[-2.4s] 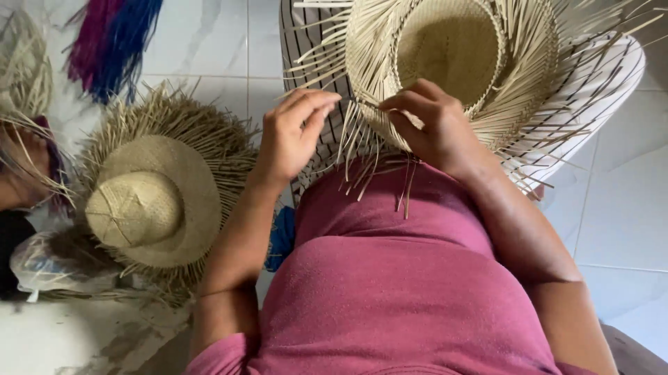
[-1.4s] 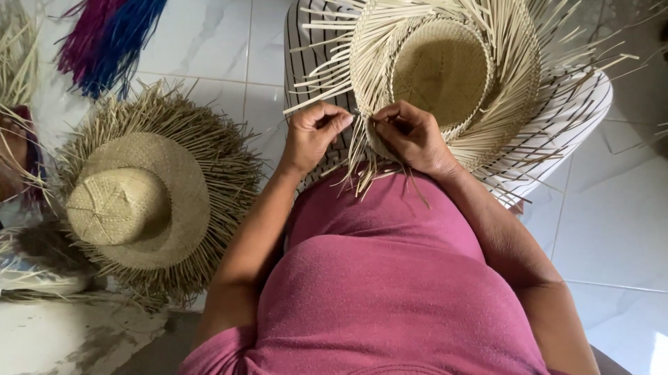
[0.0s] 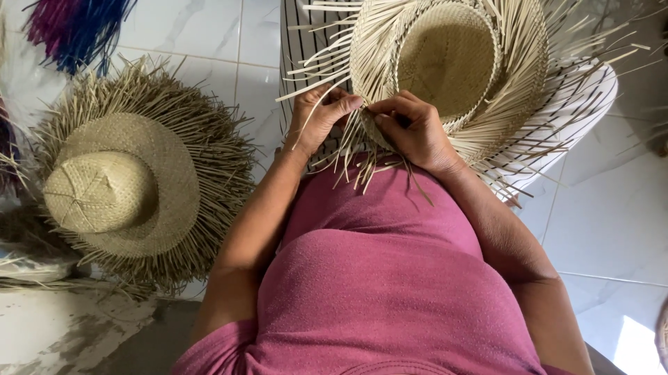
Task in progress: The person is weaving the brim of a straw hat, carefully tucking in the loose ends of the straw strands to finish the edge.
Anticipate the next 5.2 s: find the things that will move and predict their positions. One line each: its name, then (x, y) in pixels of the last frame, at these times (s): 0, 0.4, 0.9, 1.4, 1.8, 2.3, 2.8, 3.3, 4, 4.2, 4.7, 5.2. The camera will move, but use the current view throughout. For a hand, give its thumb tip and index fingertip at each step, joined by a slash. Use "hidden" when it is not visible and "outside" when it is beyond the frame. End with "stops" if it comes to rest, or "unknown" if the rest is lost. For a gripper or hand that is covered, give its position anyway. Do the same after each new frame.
left hand: (358, 99)/(348, 101) (341, 92)/(334, 90) (360, 98)/(362, 106) (354, 97)/(355, 104) (351, 94)/(354, 109) (345, 83)/(343, 97) (352, 87)/(345, 109) (360, 107)/(356, 107) (351, 102)/(355, 95) (356, 99)/(356, 95) (360, 96)/(356, 91) (355, 104)/(358, 95)
right hand: (376, 120)/(369, 109) (380, 119)/(369, 106) (374, 120)/(362, 106) (416, 144)/(392, 121) (418, 151)/(396, 131) (414, 152)/(394, 132) (414, 151)/(394, 132) (428, 130)/(418, 114) (384, 126)/(370, 112) (384, 126)/(369, 111) (386, 125)/(371, 109) (388, 123)/(373, 110)

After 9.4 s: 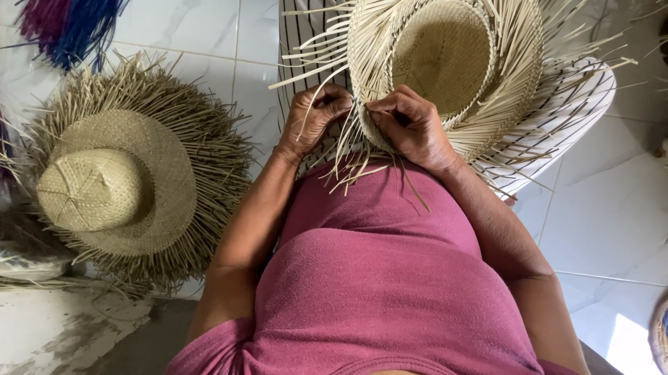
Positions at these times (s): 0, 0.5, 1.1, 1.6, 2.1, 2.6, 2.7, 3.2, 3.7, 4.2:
left hand: (352, 101)/(349, 95) (351, 99)/(347, 93) (350, 102)/(343, 82) (363, 98)/(362, 104) (357, 98)/(358, 105) (347, 90)/(347, 104) (351, 87)/(348, 102) (354, 93)/(344, 102) (353, 105)/(347, 104) (357, 99)/(356, 98)
right hand: (375, 116)/(370, 108) (376, 117)/(370, 110) (377, 114)/(366, 100) (378, 114)/(365, 104) (400, 131)/(380, 112) (402, 133)/(380, 114) (401, 132)/(380, 114) (401, 132)/(380, 113) (399, 132)/(378, 114) (384, 125)/(369, 110)

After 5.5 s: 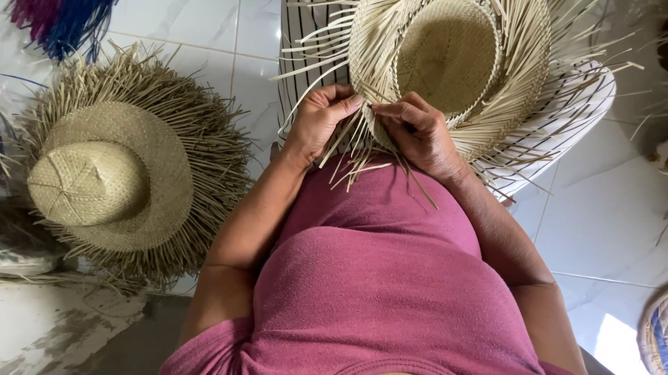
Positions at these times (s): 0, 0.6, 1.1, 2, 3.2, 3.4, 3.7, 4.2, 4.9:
partly woven pale straw hat: (447, 57) (446, 59) (446, 61) (445, 63) (452, 60) (454, 58) (450, 64) (452, 64) (459, 64)
left hand: (362, 96)/(360, 92) (358, 106)/(365, 93) (359, 104)/(365, 90) (358, 109)/(364, 97) (363, 106)/(368, 91) (362, 104)/(370, 89) (363, 107)/(369, 93) (359, 107)/(370, 93) (359, 123)/(372, 82)

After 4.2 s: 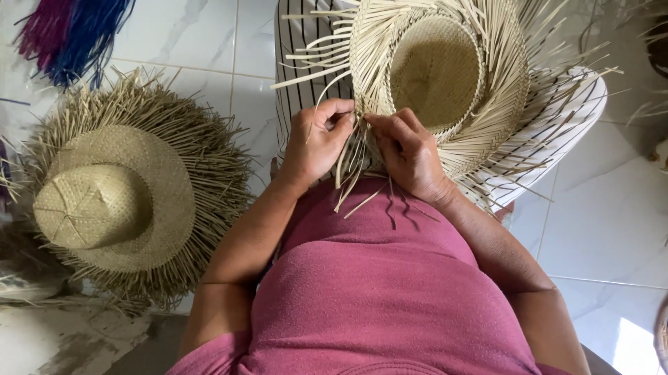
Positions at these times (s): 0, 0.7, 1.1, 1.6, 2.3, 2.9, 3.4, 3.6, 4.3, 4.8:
left hand: (349, 119)/(359, 106) (349, 135)/(359, 96) (341, 111)/(353, 101) (347, 126)/(348, 120) (348, 113)/(345, 108) (348, 112)/(345, 108) (353, 108)/(345, 105) (361, 110)/(344, 97) (359, 111)/(357, 112) (354, 110)/(353, 115)
right hand: (381, 131)/(368, 119) (379, 123)/(373, 116) (375, 122)/(371, 115) (371, 123)/(367, 114) (370, 124)/(367, 117) (368, 125)/(365, 118) (369, 126)/(365, 119) (369, 128)/(362, 119) (367, 127)/(360, 116) (379, 135)/(360, 115)

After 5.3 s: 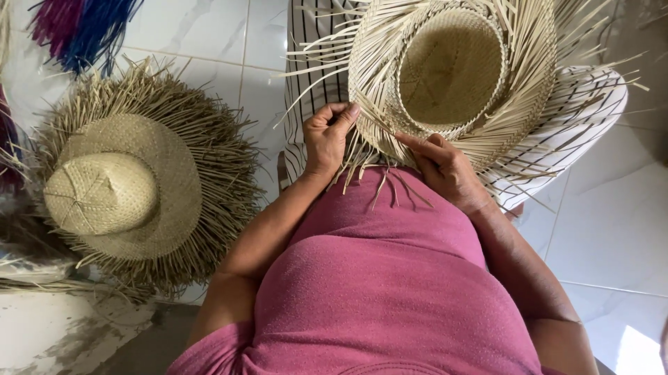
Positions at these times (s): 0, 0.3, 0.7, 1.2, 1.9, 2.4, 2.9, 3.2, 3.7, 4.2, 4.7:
partly woven pale straw hat: (451, 69) (450, 72) (451, 70) (452, 70) (454, 70) (456, 70) (444, 86) (444, 85) (449, 76) stops
left hand: (362, 105)/(359, 107) (339, 94)/(347, 109) (350, 98)/(350, 109) (360, 105)/(355, 109) (362, 105)/(359, 100) (367, 109)/(362, 105) (284, 71)/(333, 69) (285, 72)/(329, 74) (293, 82)/(353, 90) (306, 83)/(350, 115) (321, 89)/(360, 91)
right hand: (417, 157)/(398, 135) (417, 157)/(399, 136) (416, 156)/(399, 136) (417, 156)/(400, 136) (395, 136)/(381, 123) (395, 137)/(380, 123) (406, 139)/(398, 121) (400, 138)/(394, 127) (407, 129)/(402, 112) (407, 130)/(397, 114) (407, 135)/(398, 119)

